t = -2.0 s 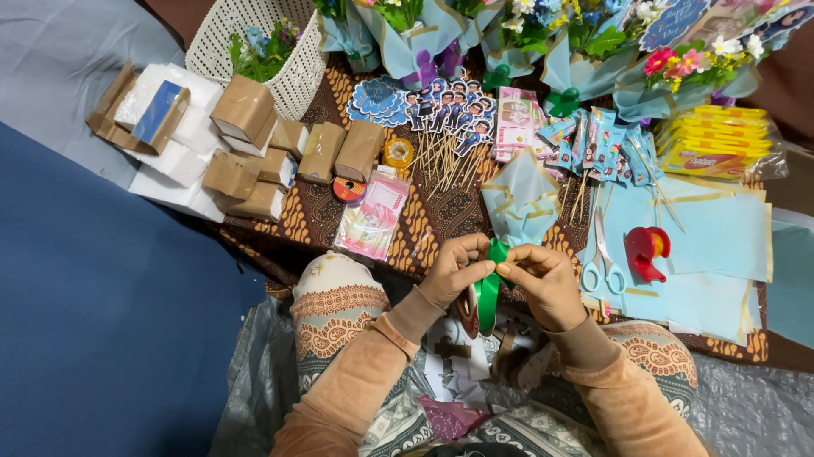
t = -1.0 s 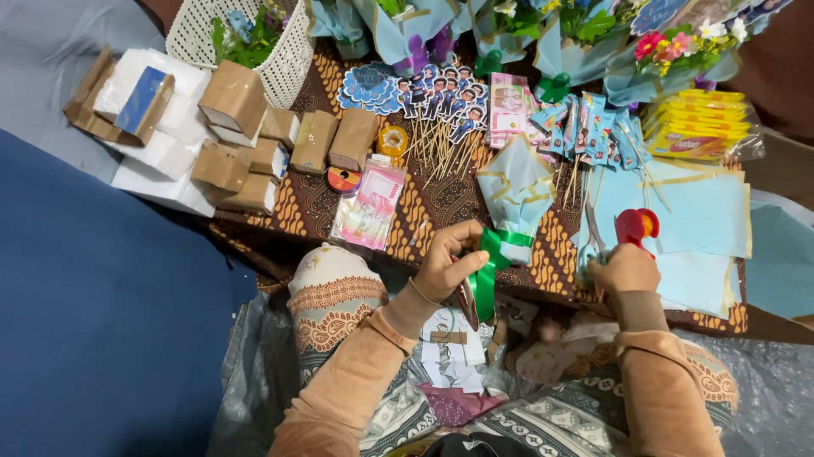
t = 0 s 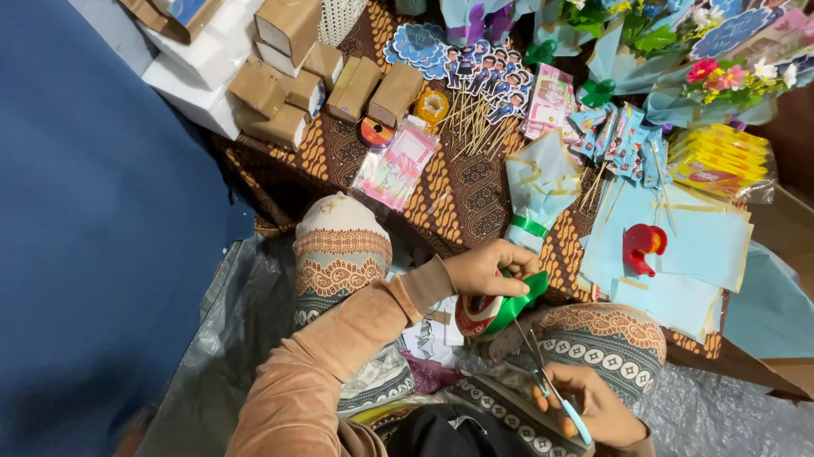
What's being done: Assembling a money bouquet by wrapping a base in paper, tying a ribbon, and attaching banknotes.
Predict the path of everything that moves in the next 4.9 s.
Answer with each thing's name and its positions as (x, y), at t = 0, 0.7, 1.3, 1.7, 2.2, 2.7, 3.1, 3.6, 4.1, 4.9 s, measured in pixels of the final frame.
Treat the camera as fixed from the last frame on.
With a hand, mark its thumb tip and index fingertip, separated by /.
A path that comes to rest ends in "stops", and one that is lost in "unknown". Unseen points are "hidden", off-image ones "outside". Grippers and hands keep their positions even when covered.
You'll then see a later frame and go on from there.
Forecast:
green ribbon roll with red and white core: (481, 314) (461, 330) (464, 325) (467, 320) (469, 315) (453, 161) (473, 166) (471, 172) stops
scissors with light blue handles: (544, 378) (541, 383) (533, 377) (531, 376) (527, 374) (601, 354) (609, 266) (615, 250) stops
strip of green ribbon: (532, 287) (525, 325) (504, 316) (503, 322) (503, 314) (476, 140) (480, 132) (537, 142) (593, 212) (593, 202)
left hand: (523, 290)/(519, 288) (521, 306)/(500, 318) (510, 278)/(522, 296) (511, 272)/(507, 316) (509, 262)/(506, 307) (442, 95)/(469, 126) (498, 119)/(489, 131) (535, 139)/(548, 127) (585, 199)/(607, 189) (587, 206)/(584, 195)
right hand: (558, 424)/(541, 407) (557, 428)/(543, 423) (523, 410)/(530, 398) (523, 410)/(527, 399) (523, 406)/(537, 405) (597, 385)/(559, 363) (591, 282)/(605, 283) (619, 239)/(633, 244) (608, 221)/(592, 222) (600, 217)/(605, 210)

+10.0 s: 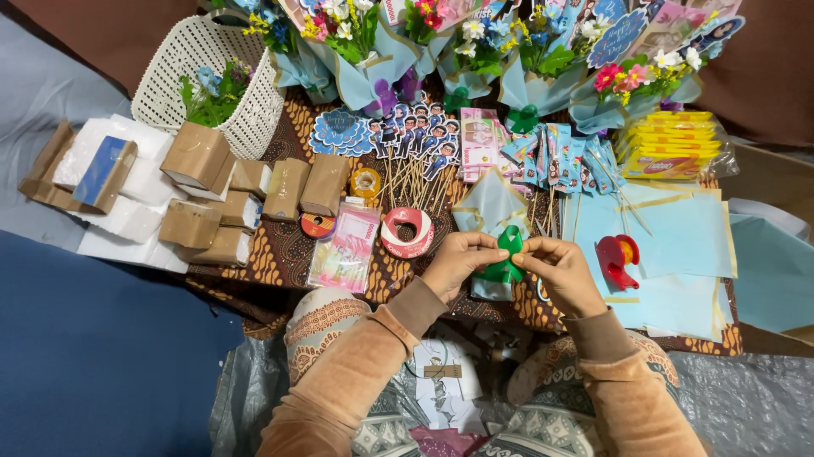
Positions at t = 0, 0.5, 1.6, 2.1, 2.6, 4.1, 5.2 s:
strip of green ribbon: (507, 254) (507, 255) (497, 276) (495, 271) (494, 273) (504, 259) (506, 257)
bouquet base wrapped in light blue paper: (491, 220) (491, 220) (491, 220) (491, 220) (491, 220) (512, 196) (506, 194)
left hand: (506, 255)/(501, 248) (507, 258)/(502, 246) (489, 279)/(488, 274) (480, 273)/(480, 267) (482, 277)/(479, 270) (508, 268)/(497, 237) (507, 265)/(494, 232)
right hand: (514, 258)/(514, 255) (515, 258)/(515, 255) (503, 280)/(505, 281) (504, 275)/(506, 274) (504, 277)/(504, 274) (511, 264)/(516, 261) (511, 256)/(535, 247)

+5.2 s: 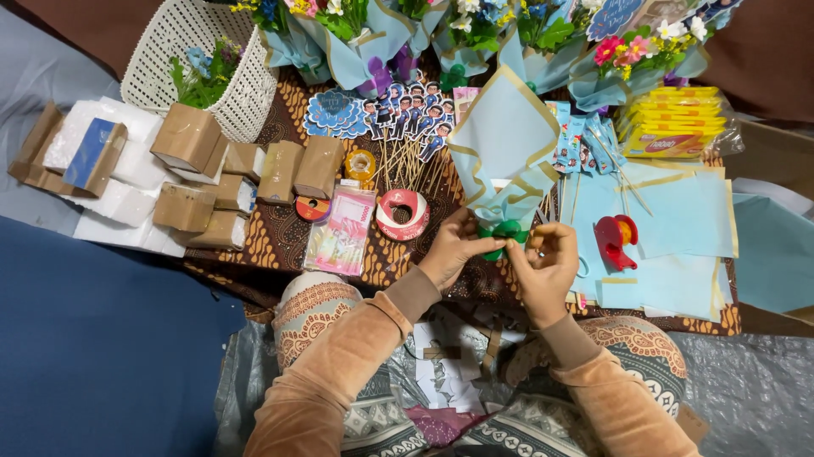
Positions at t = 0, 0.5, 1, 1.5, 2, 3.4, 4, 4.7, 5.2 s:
strip of green ribbon: (505, 237) (504, 236) (502, 234) (502, 234) (504, 232) (503, 235) (542, 203) (669, 194) (673, 201)
bouquet base wrapped in light blue paper: (504, 171) (503, 177) (500, 177) (500, 175) (502, 173) (497, 173) (528, 143) (662, 134) (674, 137)
red tape dispenser: (616, 240) (616, 240) (616, 240) (616, 240) (616, 240) (616, 240) (629, 236) (628, 262) (624, 256)
left hand: (506, 246)/(494, 212) (505, 241)/(494, 214) (503, 236)/(492, 213) (502, 234)/(488, 213) (505, 233)/(493, 213) (503, 235)/(488, 211) (541, 206)/(525, 194) (662, 207)/(637, 188) (663, 212)/(637, 188)
right hand: (510, 237)/(535, 227) (506, 235)/(528, 211) (507, 234)/(521, 211) (519, 232)/(523, 216) (517, 233)/(521, 224) (565, 222)/(574, 209) (620, 268)/(644, 258) (614, 276)/(620, 257) (611, 260)/(614, 261)

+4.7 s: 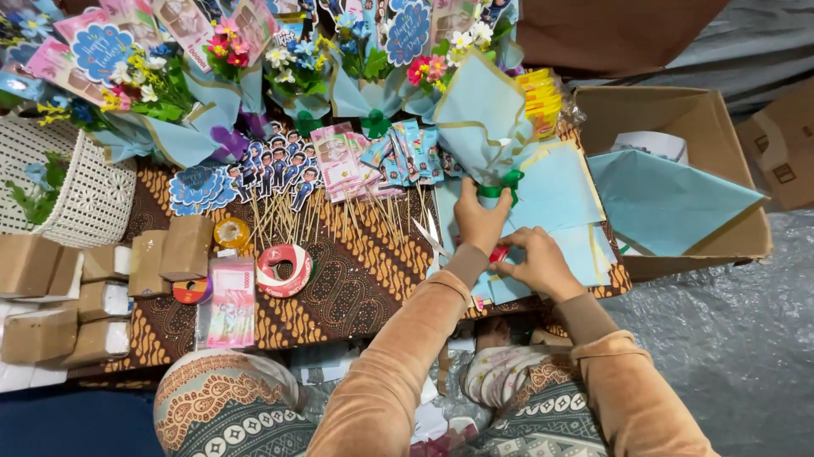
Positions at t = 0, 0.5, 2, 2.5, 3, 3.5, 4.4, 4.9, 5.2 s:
strip of green ribbon: (511, 183) (516, 188) (511, 183) (511, 183) (511, 183) (513, 183) (431, 239) (321, 283) (322, 281)
bouquet base wrapped in light blue paper: (486, 133) (496, 134) (487, 138) (486, 136) (487, 135) (489, 134) (429, 184) (301, 219) (299, 219)
left hand: (508, 196)/(486, 185) (510, 200)/(486, 185) (505, 196)/(480, 184) (504, 196)/(479, 184) (505, 197)/(479, 184) (507, 197)/(481, 184) (430, 243)/(415, 239) (333, 286)/(316, 284) (326, 285)/(311, 286)
right hand: (497, 268)/(499, 248) (499, 251)/(504, 251) (533, 280)/(536, 285) (518, 269)/(541, 285) (513, 265)/(543, 281) (518, 258)/(546, 274) (422, 283)/(420, 281) (307, 311)/(309, 318) (322, 297)/(326, 308)

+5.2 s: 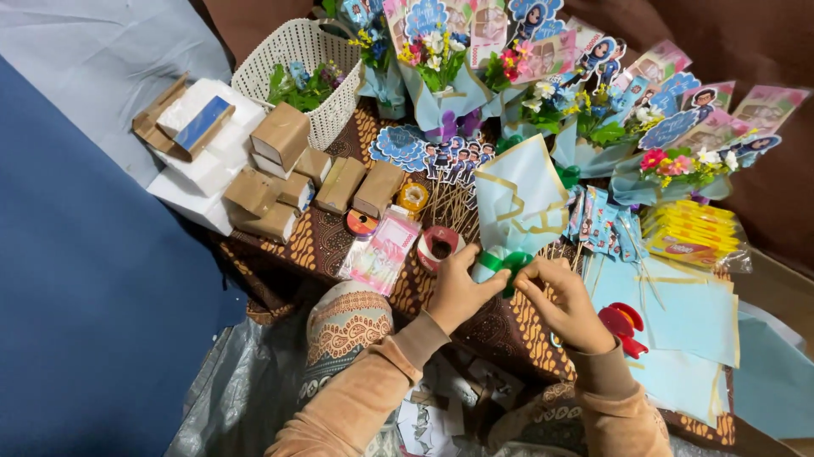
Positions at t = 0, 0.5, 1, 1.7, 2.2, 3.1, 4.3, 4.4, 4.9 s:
left hand: (507, 272)/(487, 265) (513, 273)/(494, 267) (510, 267)/(502, 263) (513, 268)/(504, 262) (514, 269)/(504, 260) (512, 269)/(498, 263) stops
right hand: (518, 279)/(513, 290) (529, 278)/(526, 288) (537, 281)/(533, 285) (531, 286)/(531, 273) (533, 280)/(531, 277) (539, 296)/(534, 297) (516, 268)/(516, 269) stops

